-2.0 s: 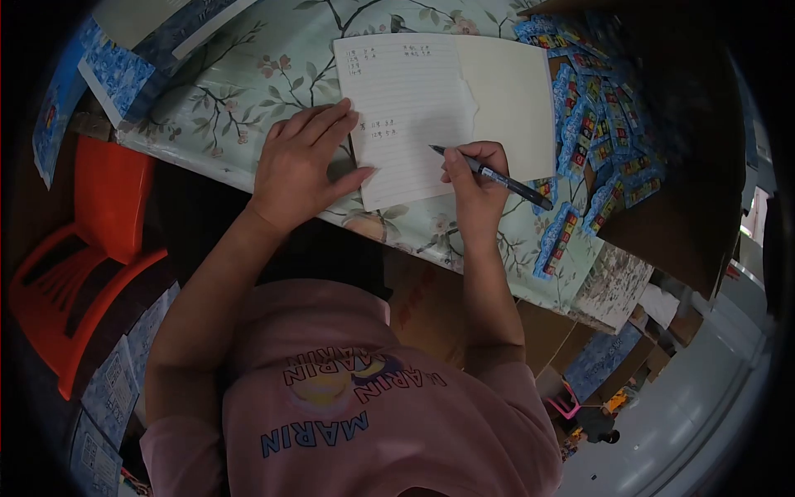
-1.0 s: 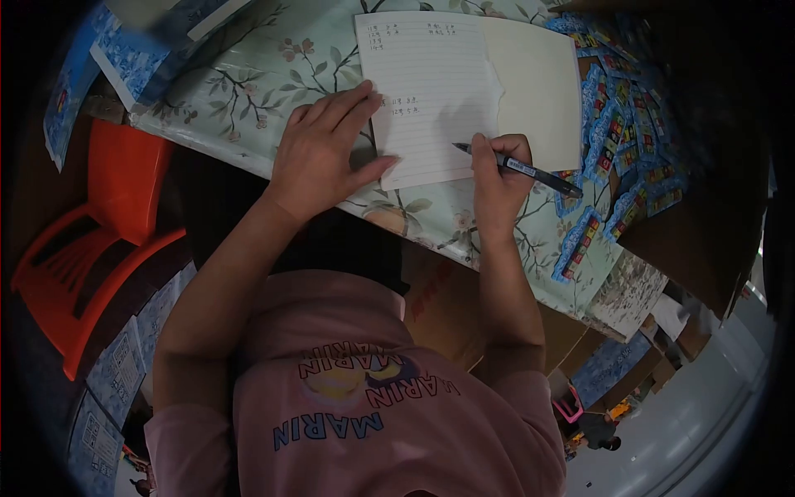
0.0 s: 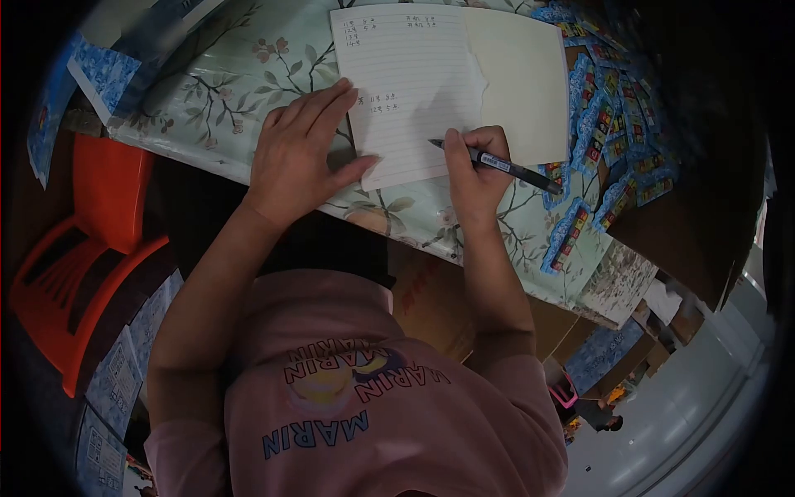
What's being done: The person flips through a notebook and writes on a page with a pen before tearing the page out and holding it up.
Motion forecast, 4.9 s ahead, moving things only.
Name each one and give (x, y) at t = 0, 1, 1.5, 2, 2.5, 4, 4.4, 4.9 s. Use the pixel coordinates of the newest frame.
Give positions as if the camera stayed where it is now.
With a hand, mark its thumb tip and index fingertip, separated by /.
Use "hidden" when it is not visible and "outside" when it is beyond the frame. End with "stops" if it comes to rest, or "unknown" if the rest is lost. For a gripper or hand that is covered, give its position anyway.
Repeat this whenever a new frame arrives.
black pen: (496, 164) (486, 161) (485, 160) (485, 160) (485, 159) (484, 150) stops
right hand: (445, 133)/(462, 147) (437, 130)/(454, 144) (435, 129)/(451, 143) (435, 129)/(452, 143) (436, 129)/(451, 142) (433, 121)/(450, 135) (436, 120)/(453, 134) (440, 123)/(456, 137)

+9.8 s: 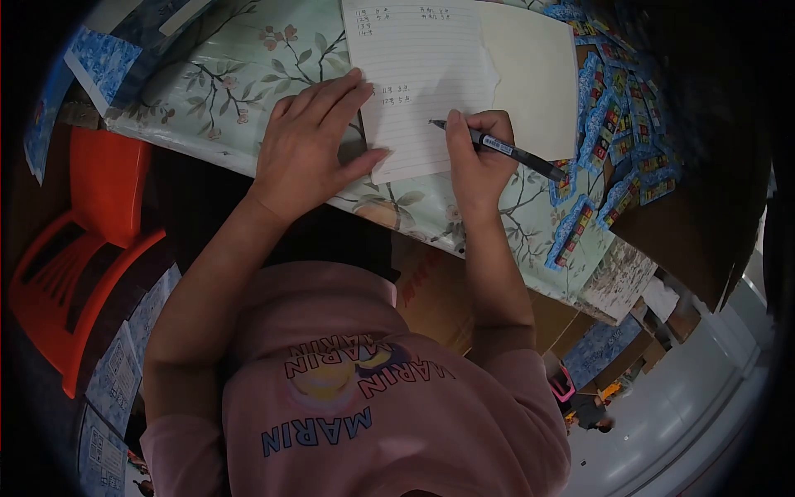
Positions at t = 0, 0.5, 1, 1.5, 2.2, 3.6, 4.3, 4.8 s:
black pen: (497, 147) (497, 147) (540, 146) (520, 153) (497, 139) (507, 138) (506, 138) (499, 142)
left hand: (375, 149)/(366, 88) (374, 149)/(366, 88) (373, 147)/(366, 88) (365, 175)/(383, 146) stops
right hand: (450, 114)/(464, 130) (449, 115)/(466, 132) (516, 112)/(522, 128) (475, 113)/(491, 117) (448, 113)/(468, 118) (465, 105)/(479, 105) (467, 106)/(478, 110) (450, 111)/(470, 113)

